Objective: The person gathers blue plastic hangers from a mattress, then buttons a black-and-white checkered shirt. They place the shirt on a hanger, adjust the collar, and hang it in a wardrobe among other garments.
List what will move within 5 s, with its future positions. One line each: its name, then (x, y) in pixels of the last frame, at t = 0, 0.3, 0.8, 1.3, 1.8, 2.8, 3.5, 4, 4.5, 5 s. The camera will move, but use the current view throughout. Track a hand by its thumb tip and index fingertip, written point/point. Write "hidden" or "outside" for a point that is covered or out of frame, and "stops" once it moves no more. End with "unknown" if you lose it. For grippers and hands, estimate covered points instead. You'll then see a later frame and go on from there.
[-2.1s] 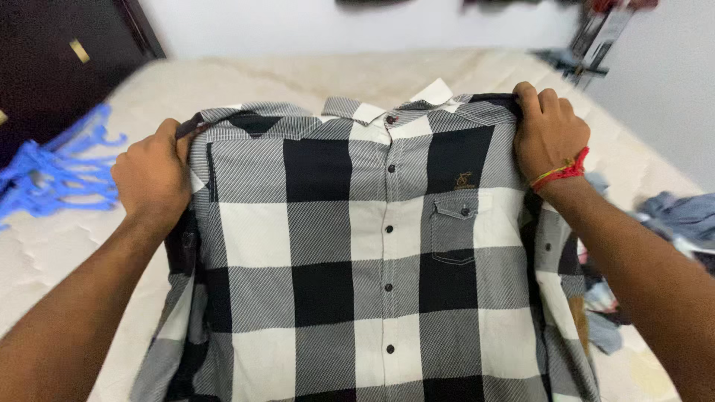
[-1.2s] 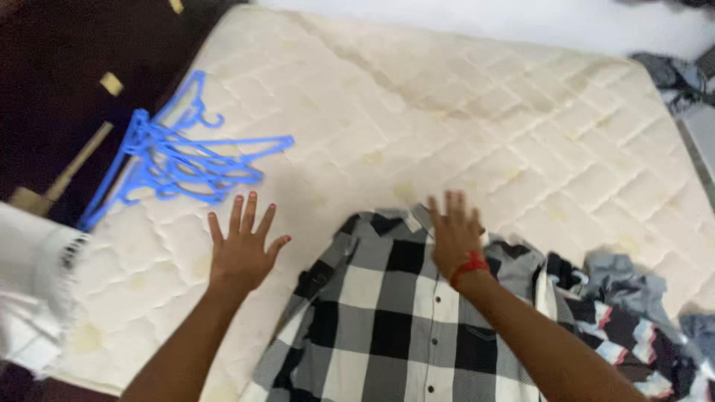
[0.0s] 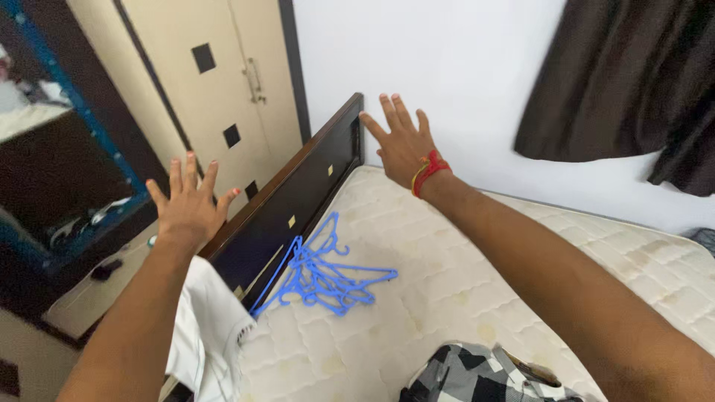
blue plastic hanger: (363, 277) (363, 277) (363, 277) (363, 277) (363, 277) (391, 268) (383, 260) (379, 253) (386, 262) (397, 264)
blue plastic hanger: (324, 237) (324, 237) (324, 237) (324, 237) (324, 237) (335, 243) (350, 250) (383, 252) (396, 266) (406, 268)
left hand: (233, 191)/(213, 162) (237, 197)/(216, 171) (296, 219)/(286, 195) (310, 268)/(300, 251) (315, 284)/(307, 276) (323, 274)/(320, 263) (335, 276)/(335, 271) (359, 281)/(362, 275) (372, 302)/(370, 297) (349, 321)/(350, 327)
right hand: (382, 151)/(364, 112) (373, 163)/(359, 125) (357, 195)/(351, 164) (353, 267)/(356, 244) (369, 300)/(359, 281) (404, 273)/(401, 268) (410, 255)/(396, 268) (384, 262)/(391, 261) (393, 267)/(391, 270) (402, 270)/(405, 280)

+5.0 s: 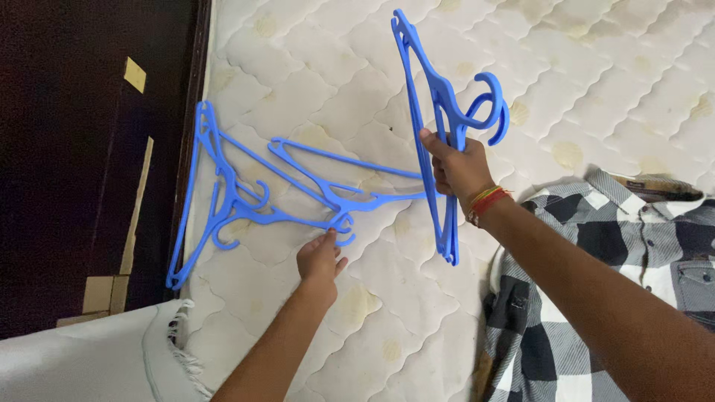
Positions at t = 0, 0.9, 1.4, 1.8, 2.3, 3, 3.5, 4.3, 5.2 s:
blue plastic hanger: (352, 182) (389, 148) hidden hidden hidden hidden hidden hidden hidden
blue plastic hanger: (207, 193) (207, 193) (207, 193) (226, 190) (249, 138) (423, 160) (434, 154) (427, 149) hidden
blue plastic hanger: (268, 188) (268, 188) (268, 188) (268, 188) (268, 188) (268, 188) (268, 188) (345, 146) (425, 314)
left hand: (331, 233)/(335, 237) (351, 137)/(369, 143) (217, 226)/(202, 208) (232, 235)/(228, 231) (260, 200)/(260, 196) (389, 232)/(390, 225) (309, 200)/(311, 215) (305, 175)/(296, 182) (364, 314)/(382, 302)
right hand: (423, 133)/(435, 153) (378, 202)/(399, 173) (395, 179)/(415, 168) (400, 177)/(408, 175) (391, 165)/(396, 180) (409, 171)/(424, 181) (425, 171)/(437, 173) (420, 171)/(436, 178) (363, 318)/(402, 299)

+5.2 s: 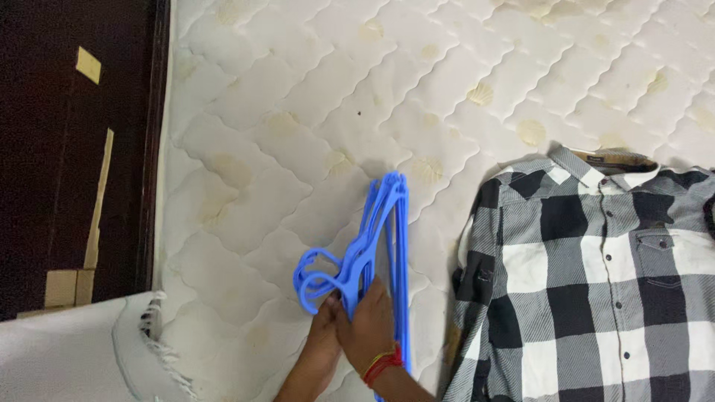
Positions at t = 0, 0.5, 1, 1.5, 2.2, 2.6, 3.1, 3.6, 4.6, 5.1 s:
blue plastic hanger: (363, 279) (338, 274) hidden hidden hidden hidden hidden hidden hidden hidden
left hand: (334, 300)/(352, 288) (328, 331)/(325, 317) (331, 343)/(329, 336) outside/(394, 354) outside outside outside outside outside outside
right hand: (332, 302)/(369, 281) (332, 318)/(362, 287) (351, 337)/(362, 296) (487, 355)/(517, 299) outside outside outside outside outside outside

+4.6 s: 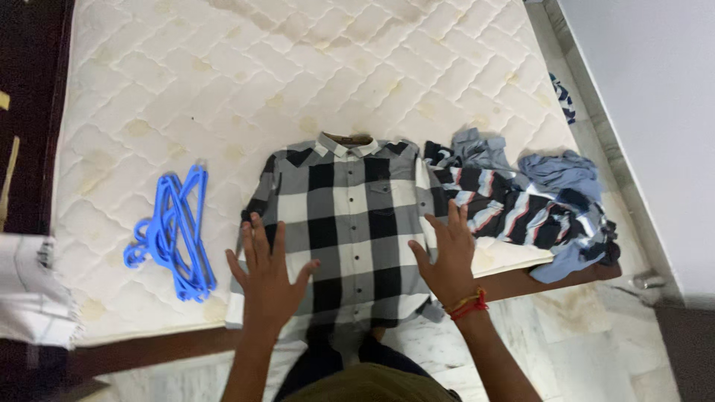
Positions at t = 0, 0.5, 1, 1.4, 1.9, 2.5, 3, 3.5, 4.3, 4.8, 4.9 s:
black-and-white checkered shirt: (349, 231) (349, 231) (349, 231) (349, 231) (349, 231) (346, 254) (350, 280) (350, 264) stops
left hand: (316, 262)/(278, 225) (318, 229)/(293, 195) (324, 211)/(308, 191) (315, 249)/(297, 228) (308, 265)/(306, 247) (308, 279)/(304, 261) (325, 317)/(314, 313) (341, 217)/(341, 215) (345, 217)/(346, 215) stops
right hand: (411, 244)/(428, 217) (383, 207)/(393, 188) (373, 212)/(377, 196) (373, 242)/(382, 219) (383, 252)/(383, 239) (386, 261)/(384, 251) (392, 303)/(394, 292) (350, 218)/(349, 214) stops

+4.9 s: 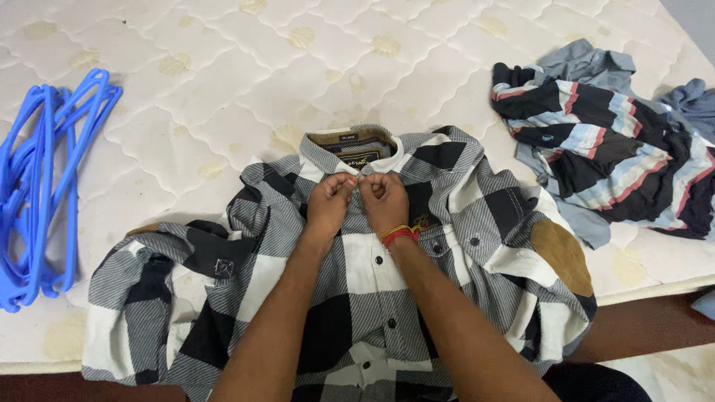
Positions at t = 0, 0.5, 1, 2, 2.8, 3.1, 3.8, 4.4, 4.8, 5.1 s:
left hand: (354, 180)/(360, 182) (351, 180)/(357, 179) (349, 182)/(354, 182) (291, 150)/(306, 174) (354, 188)/(352, 188) (355, 191)/(359, 192) (353, 193)/(359, 192) (285, 187)/(288, 207) (364, 226)/(357, 227) (362, 234)/(364, 234)
right hand: (361, 181)/(366, 184) (359, 187)/(358, 180) (359, 188)/(358, 185) (420, 143)/(412, 158) (367, 192)/(365, 188) (363, 195)/(362, 196) (367, 196)/(362, 195) (420, 174)/(424, 188) (379, 220)/(379, 219) (373, 236)/(373, 232)

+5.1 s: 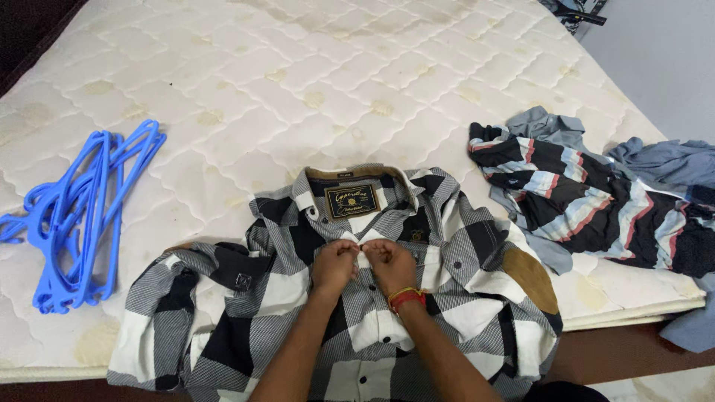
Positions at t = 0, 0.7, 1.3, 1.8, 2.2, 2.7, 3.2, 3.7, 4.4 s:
left hand: (356, 249)/(358, 249) (357, 245)/(361, 246) (348, 245)/(342, 245) (266, 229)/(263, 235) (278, 231)/(260, 229) (345, 274)/(346, 273) (346, 274)/(351, 275) (347, 281)/(350, 283) (305, 271)/(290, 282)
right hand: (366, 247)/(366, 245) (364, 246)/(365, 246) (370, 249)/(372, 244) (435, 227)/(443, 231) (429, 231)/(430, 222) (359, 278)/(358, 273) (359, 275)/(355, 272) (357, 284)/(358, 284) (384, 265)/(411, 264)

